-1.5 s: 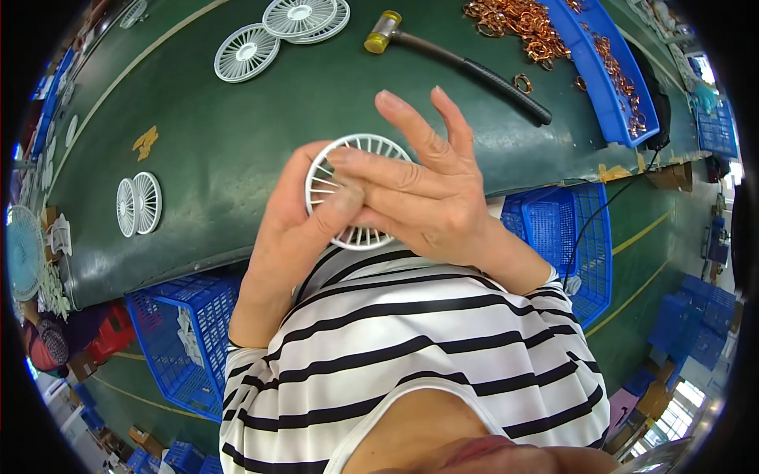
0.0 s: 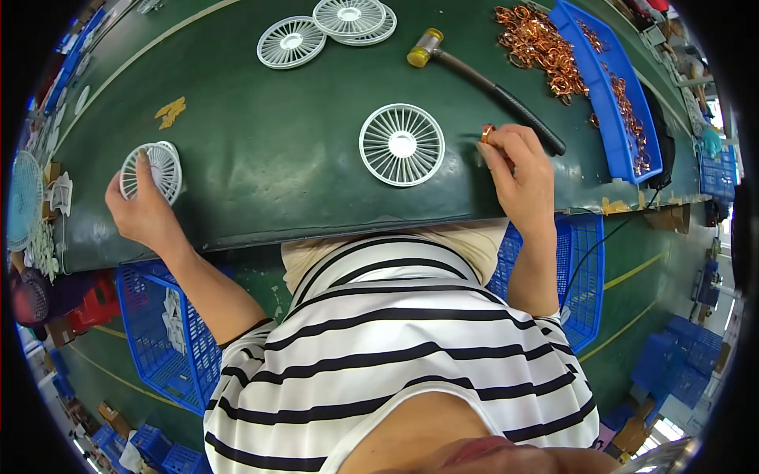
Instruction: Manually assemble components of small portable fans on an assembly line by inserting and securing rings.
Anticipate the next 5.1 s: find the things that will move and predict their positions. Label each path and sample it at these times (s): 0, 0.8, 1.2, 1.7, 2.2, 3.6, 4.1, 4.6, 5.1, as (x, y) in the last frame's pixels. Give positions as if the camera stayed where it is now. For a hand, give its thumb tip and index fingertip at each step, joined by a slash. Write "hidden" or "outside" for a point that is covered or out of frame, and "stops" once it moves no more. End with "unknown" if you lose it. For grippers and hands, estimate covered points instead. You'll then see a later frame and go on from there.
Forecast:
white round fan grille: (148, 177) (370, 137) (375, 149) (385, 174) (411, 178) (412, 185) (360, 159) (303, 125) (303, 125)
white round fan grille: (167, 168) (167, 168) (167, 168) (167, 168) (167, 168) (167, 168) (167, 168) (167, 168) (154, 186)
shiny copper ring: (487, 134) (384, 139) (384, 148) (400, 167) (417, 188) (426, 196) hidden hidden hidden
shiny copper ring: hidden hidden hidden hidden hidden hidden hidden (558, 88) (514, 102)
left hand: (143, 149)/(124, 172) (355, 148)/(347, 133) (367, 153)/(364, 109) (374, 179)/(365, 129) (396, 199)/(379, 150) (409, 202)/(392, 156) (372, 172)/(342, 142) (206, 132)/(178, 109) (152, 162)/(128, 174)
right hand: (482, 150)/(489, 145) (387, 159)/(393, 148) (392, 166)/(393, 133) (387, 201)/(382, 172) (413, 189)/(410, 136) (426, 194)/(427, 127) (474, 124)/(475, 89) (556, 94)/(560, 97) (509, 118)/(518, 112)

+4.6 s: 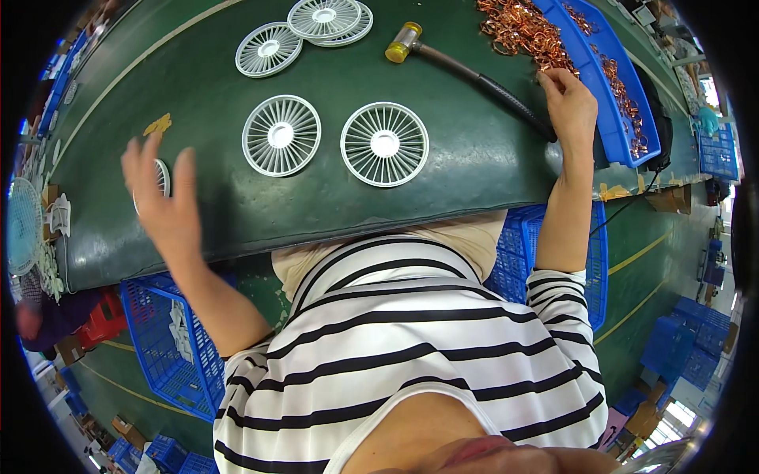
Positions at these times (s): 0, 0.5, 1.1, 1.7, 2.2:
white round fan grille: (157, 187) (143, 209) (301, 162) (320, 155) (239, 173)
shiny copper ring: (543, 70) (493, 88) (336, 152) (338, 143) (268, 163)
left hand: (186, 153)/(157, 133) (139, 187)/(118, 200) (285, 155)/(292, 143) (326, 176)/(309, 116) (260, 165)/(225, 139)
right hand: (541, 77)/(545, 79) (489, 106)/(498, 99) (338, 172)/(345, 166) (339, 155)/(337, 121) (417, 111)/(417, 70)

